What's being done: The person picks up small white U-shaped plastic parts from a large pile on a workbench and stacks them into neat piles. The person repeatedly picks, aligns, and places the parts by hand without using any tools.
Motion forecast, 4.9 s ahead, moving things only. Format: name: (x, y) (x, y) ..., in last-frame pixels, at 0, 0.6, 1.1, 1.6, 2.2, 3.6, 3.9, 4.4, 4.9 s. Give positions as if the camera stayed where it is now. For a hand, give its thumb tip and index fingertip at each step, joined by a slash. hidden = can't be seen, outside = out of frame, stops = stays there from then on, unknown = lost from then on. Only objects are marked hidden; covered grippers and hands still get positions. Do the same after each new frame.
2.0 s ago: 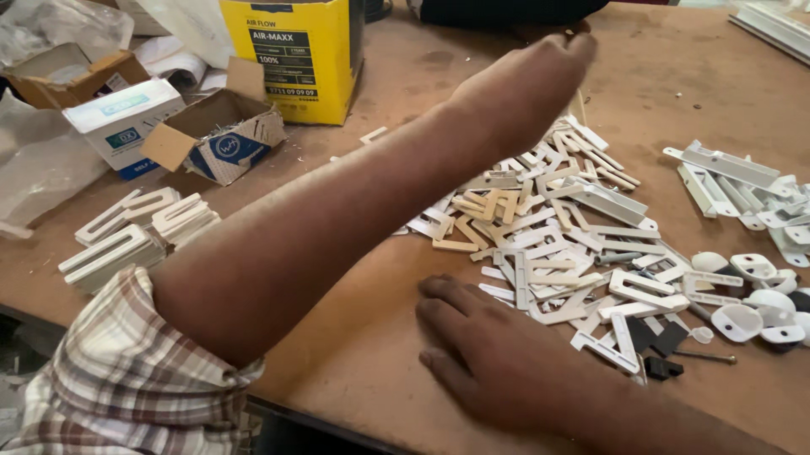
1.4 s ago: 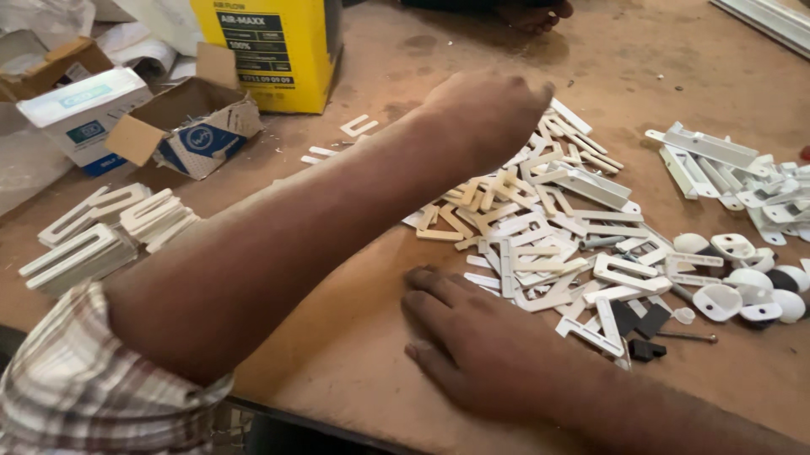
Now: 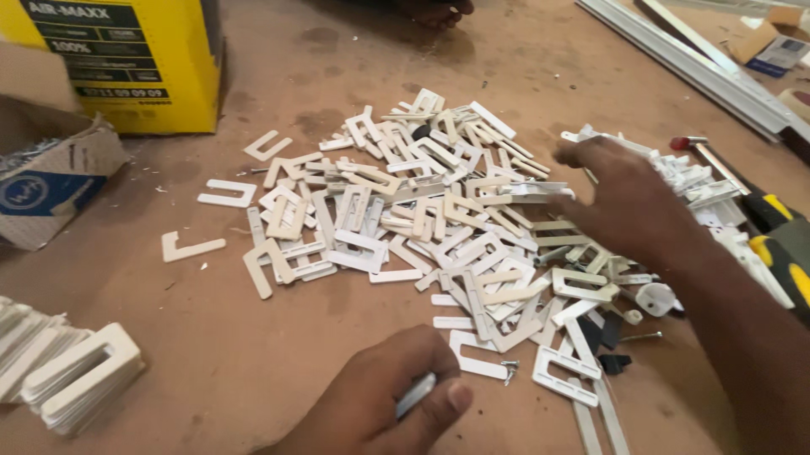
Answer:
long white bracket: (538, 192) (668, 104) (745, 204) (724, 219) (720, 226) stops
small stack of white U-shaped parts: (415, 396) (374, 388) hidden hidden (375, 373) (456, 359) (415, 348) (429, 377) (426, 323)
white U-shaped plastic part: (559, 234) (559, 234) (559, 234) (559, 234) (571, 238) (471, 357) hidden hidden hidden
white U-shaped plastic part: hidden hidden hidden hidden hidden (587, 235) (587, 235) (578, 249) (543, 288)
left hand: (463, 389)/(444, 391) (417, 377)/(399, 380) unknown
right hand: (546, 203)/(559, 167) (709, 135)/(734, 114) (766, 214)/(766, 184) (737, 205)/(734, 179) (588, 251)/(580, 226) (483, 377)/(472, 353) (630, 214)/(633, 202) (576, 249)/(590, 246) (570, 301)/(551, 257)

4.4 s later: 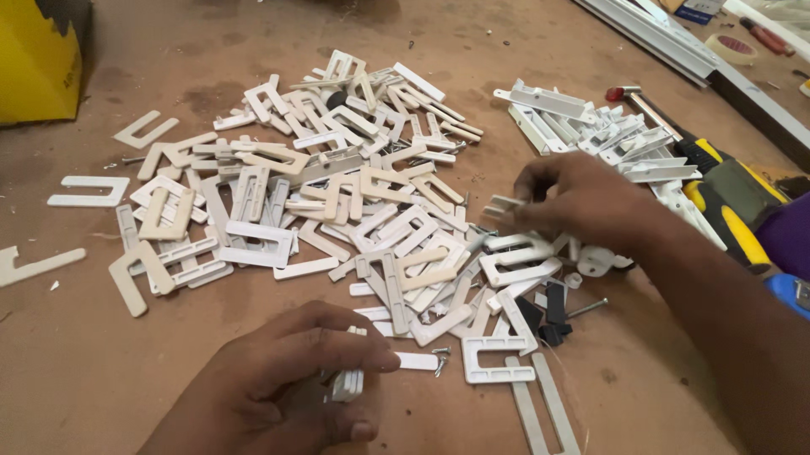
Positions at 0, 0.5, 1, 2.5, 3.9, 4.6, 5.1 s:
small stack of white U-shaped parts: (348, 375) (331, 316) (333, 363) (321, 333) (280, 311) (296, 312) (355, 332)
white U-shaped plastic part: (509, 212) (464, 260) (362, 366) hidden hidden hidden hidden
white slotted plastic part: hidden hidden hidden (476, 236) (520, 263) (496, 209) (423, 321)
left hand: (360, 422)/(385, 366) (351, 373)/(362, 280) (344, 383)/(371, 286) (333, 326)/(346, 259) (274, 302)/(282, 236) (304, 309)/(312, 237) (373, 372)/(379, 271)
right hand: (512, 214)/(527, 208) (502, 270)/(480, 225) (431, 405)/(402, 369) (498, 236)/(481, 187) (512, 264)/(489, 259) (507, 231)/(501, 213) (448, 333)/(427, 301)

